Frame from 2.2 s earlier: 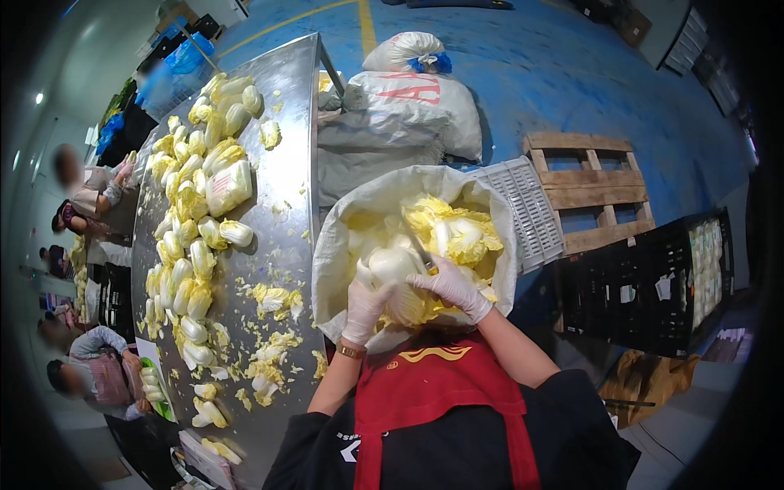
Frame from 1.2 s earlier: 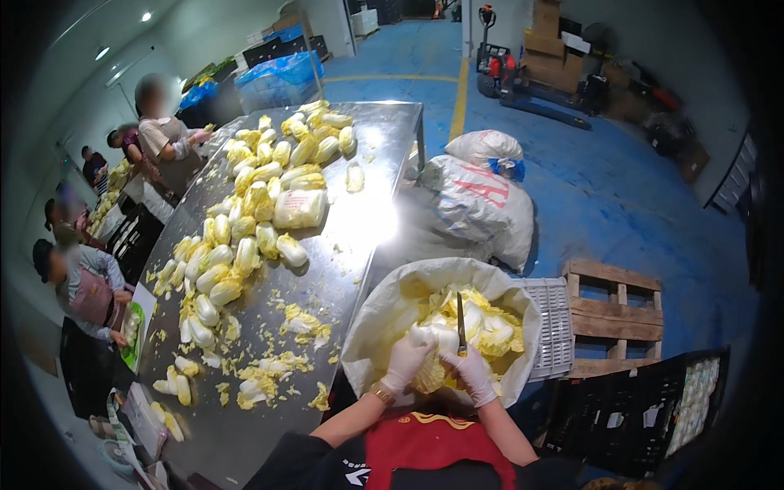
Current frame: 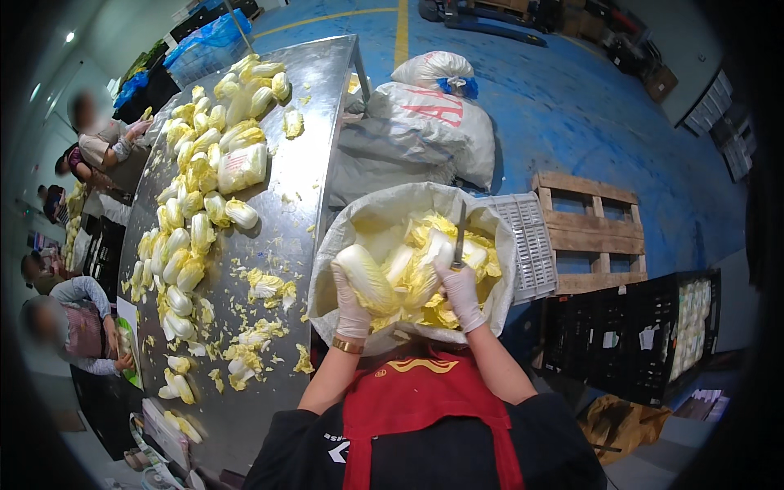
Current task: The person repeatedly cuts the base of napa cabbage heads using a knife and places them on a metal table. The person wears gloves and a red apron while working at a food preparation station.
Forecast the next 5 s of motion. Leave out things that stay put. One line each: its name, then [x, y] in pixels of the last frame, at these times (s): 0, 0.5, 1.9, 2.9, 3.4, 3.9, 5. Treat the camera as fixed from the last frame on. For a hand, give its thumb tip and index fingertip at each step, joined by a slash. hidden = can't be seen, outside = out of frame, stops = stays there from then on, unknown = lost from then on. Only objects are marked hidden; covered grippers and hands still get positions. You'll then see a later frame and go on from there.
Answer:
knife: [459, 238] [424, 259] [425, 273] [406, 275] [405, 281] [397, 275] [448, 243]
napa cabbage head: [366, 279] [399, 287] [405, 293] [389, 297] [394, 303] [393, 309] [360, 292]
left hand: [334, 265]/[363, 254] [382, 269]/[395, 265] [387, 274]/[409, 270] [368, 278]/[388, 268] [382, 282]/[394, 278] [378, 286]/[399, 281] [328, 268]/[373, 256]
right hand: [432, 265]/[438, 264] [401, 288]/[407, 276] [411, 290]/[419, 269] [395, 292]/[400, 284] [407, 302]/[407, 288] [407, 307]/[409, 287] [443, 277]/[450, 261]

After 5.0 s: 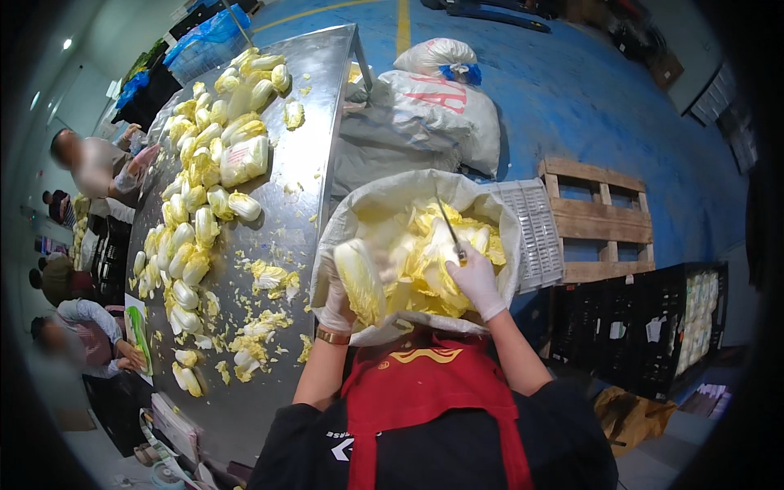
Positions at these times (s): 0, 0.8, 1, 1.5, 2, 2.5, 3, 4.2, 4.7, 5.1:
knife: [451, 230] [413, 268] [415, 261] [398, 265] [452, 229] [412, 267] [394, 303] [428, 296] [403, 274] [404, 264]
napa cabbage head: [360, 282] [392, 285] [397, 285] [390, 294] [367, 289] [390, 285] [397, 299] [389, 306] [393, 307] [383, 311]
left hand: [327, 258]/[374, 245] [370, 268]/[398, 260] [395, 273]/[406, 263] [395, 285]/[398, 275] [347, 271]/[374, 258] [407, 290]/[399, 267] [411, 313]/[407, 287] [406, 316]/[399, 288] [388, 299]/[391, 280] [362, 286]/[394, 289]
right hand: [446, 265]/[453, 249] [409, 282]/[411, 273] [408, 286]/[410, 285] [404, 296]/[405, 284] [448, 256]/[448, 251] [433, 292]/[430, 278] [422, 316]/[422, 312] [430, 306]/[426, 293] [407, 305]/[406, 287] [422, 292]/[425, 274]

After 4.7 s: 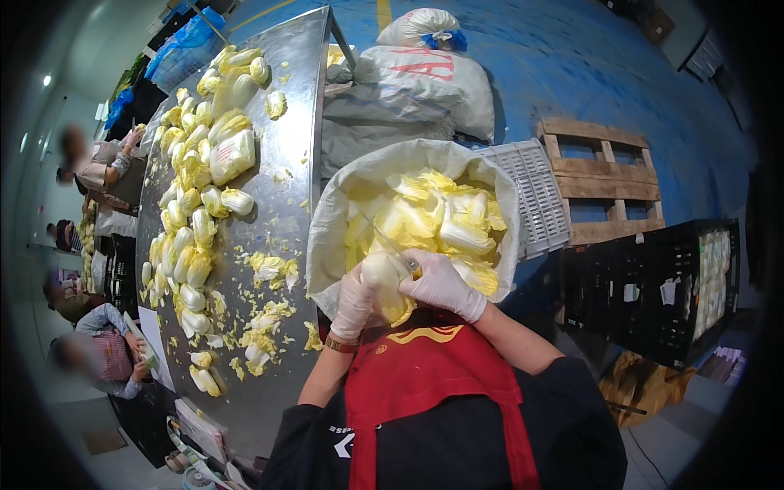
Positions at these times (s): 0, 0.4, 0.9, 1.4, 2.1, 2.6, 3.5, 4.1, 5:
knife: [394, 250] [396, 239] [372, 237] [399, 236] [381, 247] [409, 205] [403, 227] [406, 232] [401, 269]
napa cabbage head: [387, 285] [377, 291] [373, 264] [372, 264] [339, 266] [345, 250] [252, 309] [200, 364] [209, 384]
napa cabbage head: [196, 321] [196, 321] [196, 321] [196, 321] [196, 321] [196, 321] [196, 321] [196, 321] [202, 304]
left hand: [379, 277]/[384, 257] [354, 266]/[388, 266] [354, 247]/[372, 231] [358, 241]/[373, 232] [309, 250]/[328, 233] [366, 244]/[362, 240] [252, 308]/[260, 291] [205, 353]/[204, 364] [207, 303]/[202, 301]
right hand: [401, 282]/[399, 263] [418, 266]/[420, 248] [381, 271]/[388, 242] [396, 261]/[403, 250] [378, 271]/[381, 248] [393, 243]/[401, 239] [406, 259]/[406, 245] [405, 262]/[406, 249] [397, 290]/[408, 279]

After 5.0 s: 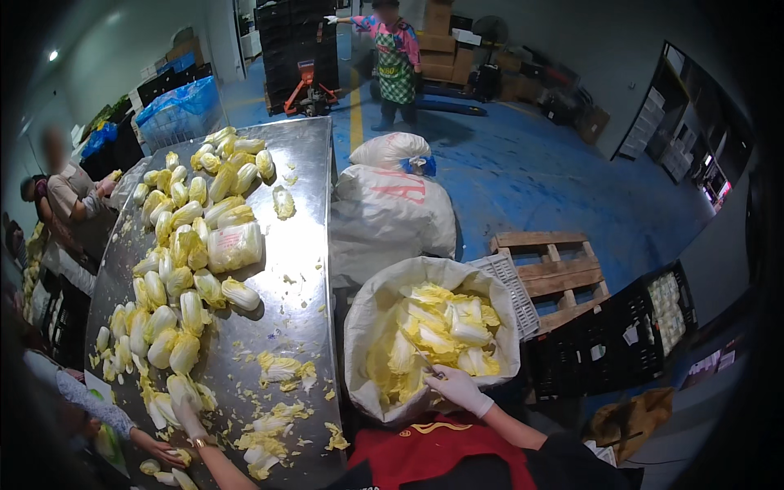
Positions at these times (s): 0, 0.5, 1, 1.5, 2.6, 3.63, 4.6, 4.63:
knife: [425, 364] [409, 357] [437, 349] [447, 337] [427, 366] [417, 376] stops
napa cabbage head: [184, 394] [255, 395] [372, 381] [393, 356] [427, 350] [426, 365] stops
left hand: [186, 394]/[176, 391] [225, 408]/[220, 384] [287, 392]/[317, 334] [349, 363]/[367, 339] [438, 371]/[410, 338] [429, 393]/[416, 362] [424, 391]/[404, 355] [424, 392]/[404, 356]
right hand: [427, 380]/[429, 372] [417, 374]/[413, 363] [441, 366]/[435, 360] [449, 358]/[443, 347] [455, 374]/[448, 367] [447, 381]/[444, 380] stops

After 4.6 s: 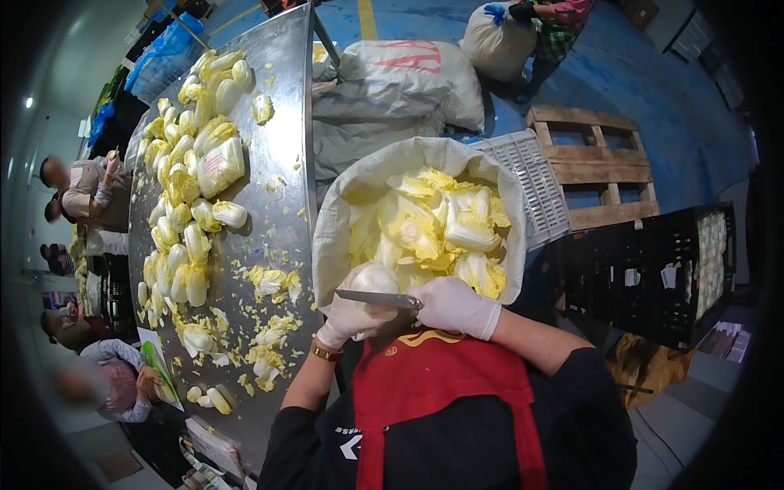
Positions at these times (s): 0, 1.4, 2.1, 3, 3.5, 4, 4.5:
knife: [380, 299] [415, 212] [440, 216] [475, 205] [442, 224] [427, 220] [453, 209]
napa cabbage head: [374, 289] [399, 254] [371, 260] [372, 248] [416, 260] [406, 259] [370, 266]
left hand: [394, 314]/[377, 268] [371, 245]/[389, 229] [339, 243]/[370, 233] [379, 226]/[359, 218] [415, 251]/[421, 238] [407, 253]/[402, 239] [328, 258]/[371, 235]
right hand: [419, 308]/[415, 305] [399, 251]/[405, 233] [440, 248]/[449, 233] [447, 244]/[449, 235] [424, 267]/[427, 249] [416, 263]/[430, 248] [438, 243]/[450, 218]

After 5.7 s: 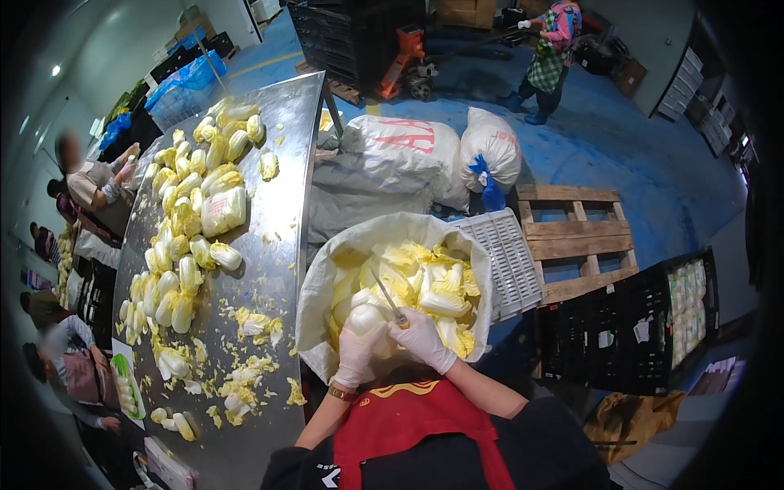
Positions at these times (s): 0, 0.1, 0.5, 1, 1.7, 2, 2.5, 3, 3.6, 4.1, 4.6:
knife: [388, 298] [399, 291] [389, 292] [388, 308] [385, 309] [405, 294] [440, 273] [394, 328] [378, 352] [381, 357] [375, 353]
napa cabbage head: [369, 326] [368, 327] [373, 328] [372, 325] [372, 325] [355, 322] [354, 312] [373, 324] [384, 340] [384, 351] [377, 348]
left hand: [381, 322]/[373, 310] [373, 324]/[365, 310] [373, 325]/[362, 302] [375, 317]/[370, 305] [366, 319]/[368, 308] [361, 312]/[361, 309] [354, 302]/[326, 284] [396, 336]/[377, 308] [400, 360]/[394, 335] [399, 374]/[387, 343] [392, 369]/[382, 337]
right hand: [391, 324]/[395, 316] [398, 313]/[402, 306] [388, 318]/[378, 317] [388, 331]/[386, 314] [387, 334]/[388, 313] [400, 325]/[395, 308] [423, 309]/[416, 298] [417, 343]/[416, 335] [416, 358]/[414, 350] [416, 360]/[406, 345] [407, 360]/[402, 353]

